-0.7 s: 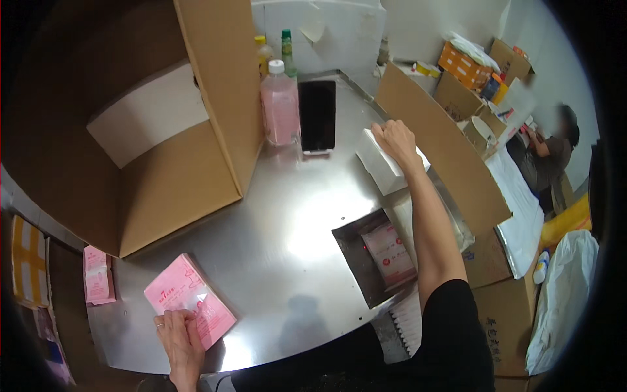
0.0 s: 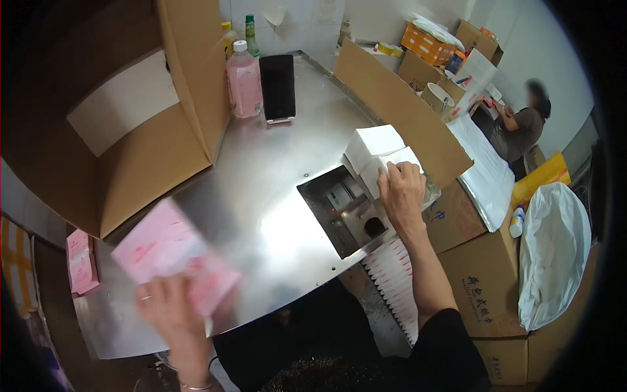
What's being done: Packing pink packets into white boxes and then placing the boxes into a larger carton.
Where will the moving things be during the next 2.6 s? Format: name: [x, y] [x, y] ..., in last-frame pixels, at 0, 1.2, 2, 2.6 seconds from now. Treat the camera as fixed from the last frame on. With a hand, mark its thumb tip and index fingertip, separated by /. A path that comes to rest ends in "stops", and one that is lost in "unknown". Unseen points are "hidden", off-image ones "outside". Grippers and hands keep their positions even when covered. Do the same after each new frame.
pink plastic packet wrapper: [176, 260] [277, 242] [303, 251] [287, 248]
small stack of white tissues: [398, 165] [394, 164] [398, 163] [294, 279]
left hand: [194, 293]/[193, 285] [293, 269]/[274, 241] [307, 270]/[293, 260] [290, 279]/[282, 245]
right hand: [379, 173]/[384, 167] [377, 177]/[384, 167] [390, 173]/[389, 169] [306, 284]/[287, 269]

